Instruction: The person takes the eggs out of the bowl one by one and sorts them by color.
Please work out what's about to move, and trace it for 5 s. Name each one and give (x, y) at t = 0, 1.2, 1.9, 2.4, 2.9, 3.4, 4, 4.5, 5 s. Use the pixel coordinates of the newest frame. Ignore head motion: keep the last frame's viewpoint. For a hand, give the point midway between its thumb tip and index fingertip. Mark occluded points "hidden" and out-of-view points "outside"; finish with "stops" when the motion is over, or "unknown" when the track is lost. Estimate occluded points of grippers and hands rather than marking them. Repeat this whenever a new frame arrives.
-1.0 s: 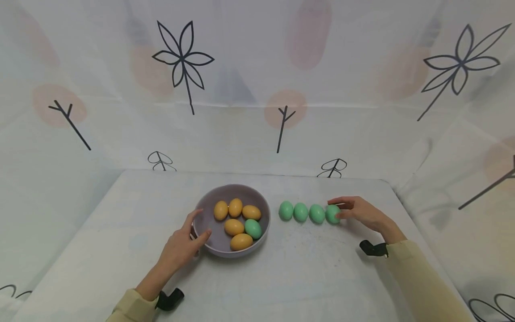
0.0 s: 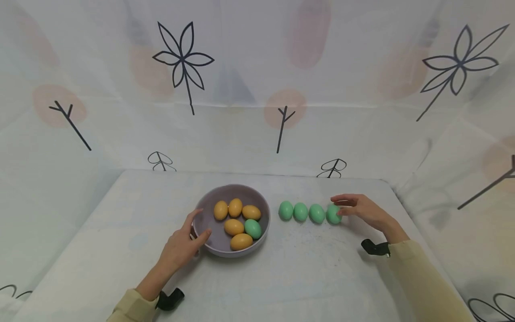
green egg: (253, 229) (253, 229) (253, 229) (252, 234) (249, 238) (250, 232) (274, 204) (322, 188) (357, 190)
right hand: (342, 207) (262, 204) (248, 225) (258, 232) (255, 240) (255, 234) (281, 206) (325, 185) (361, 190)

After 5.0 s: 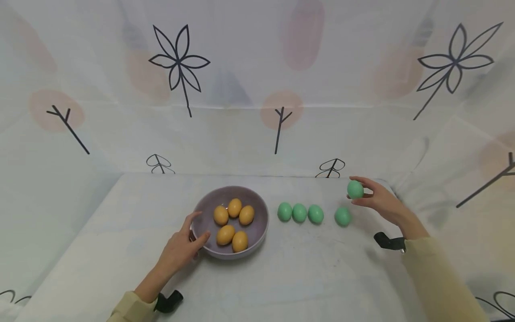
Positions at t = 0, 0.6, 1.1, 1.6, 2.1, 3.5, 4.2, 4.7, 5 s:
green egg: (344, 216) (344, 216) (334, 215) (329, 215) stops
green egg: (355, 190) (358, 213) (350, 215) (343, 215) stops
right hand: (359, 190) (365, 213) (356, 215) (350, 216) (351, 215) (256, 191) (222, 208) (224, 216) (224, 216)

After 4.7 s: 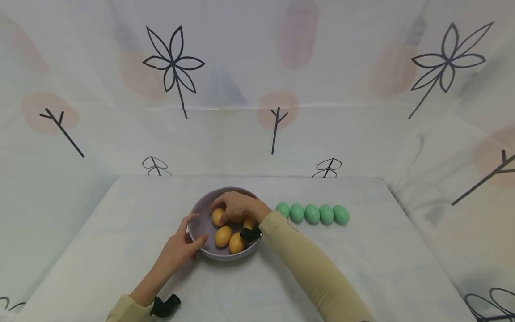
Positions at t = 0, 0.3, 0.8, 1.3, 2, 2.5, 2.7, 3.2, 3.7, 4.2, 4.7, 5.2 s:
yellow egg: (218, 216) (219, 216) (223, 201) (245, 201) (279, 223) (281, 247) (280, 252) stops
right hand: (221, 218) (221, 217) (226, 202) (249, 201) (284, 223) (287, 248) (286, 253) (288, 250) (278, 224) (243, 209) (226, 207) (232, 218)

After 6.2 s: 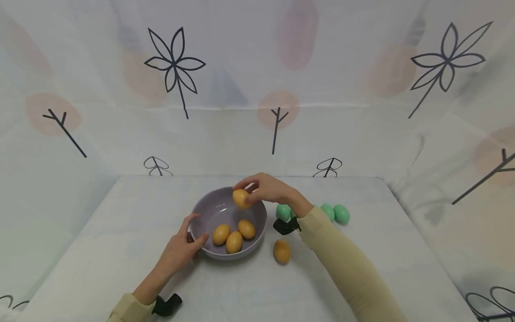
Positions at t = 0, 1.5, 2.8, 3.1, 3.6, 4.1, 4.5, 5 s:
yellow egg: (241, 199) (296, 248) (306, 247) stops
yellow egg: (246, 229) (246, 229) (246, 229) (246, 229) (246, 229) (248, 229) (244, 220) (257, 200)
right hand: (247, 198) (302, 244) (269, 208) (244, 204) (237, 220) (247, 228) (246, 218) (261, 198)

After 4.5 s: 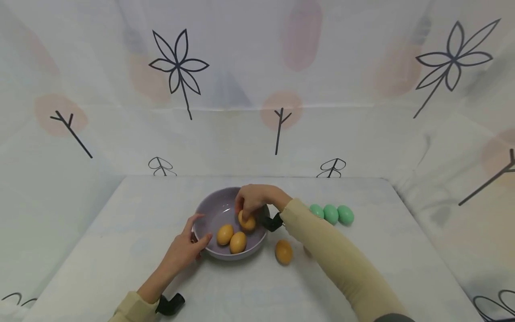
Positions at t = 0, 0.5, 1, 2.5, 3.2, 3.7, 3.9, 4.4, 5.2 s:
yellow egg: (309, 248) (309, 248) (309, 248) (300, 246) (298, 250) stops
yellow egg: (247, 220) (260, 200) (312, 210) (319, 245) (317, 247) stops
right hand: (249, 219) (264, 198) (317, 207) (326, 241) (327, 243) (325, 244) (324, 244) (324, 228) (239, 210)

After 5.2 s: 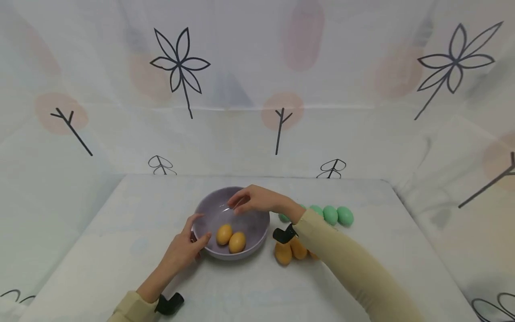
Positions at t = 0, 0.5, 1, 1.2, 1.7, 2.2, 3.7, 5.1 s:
yellow egg: (224, 234) (224, 234) (224, 234) (223, 235) (225, 237) (225, 224) (335, 237) (333, 248)
right hand: (239, 210) (230, 219) (229, 229) (228, 233) (231, 236) (232, 222) (341, 234) (338, 242)

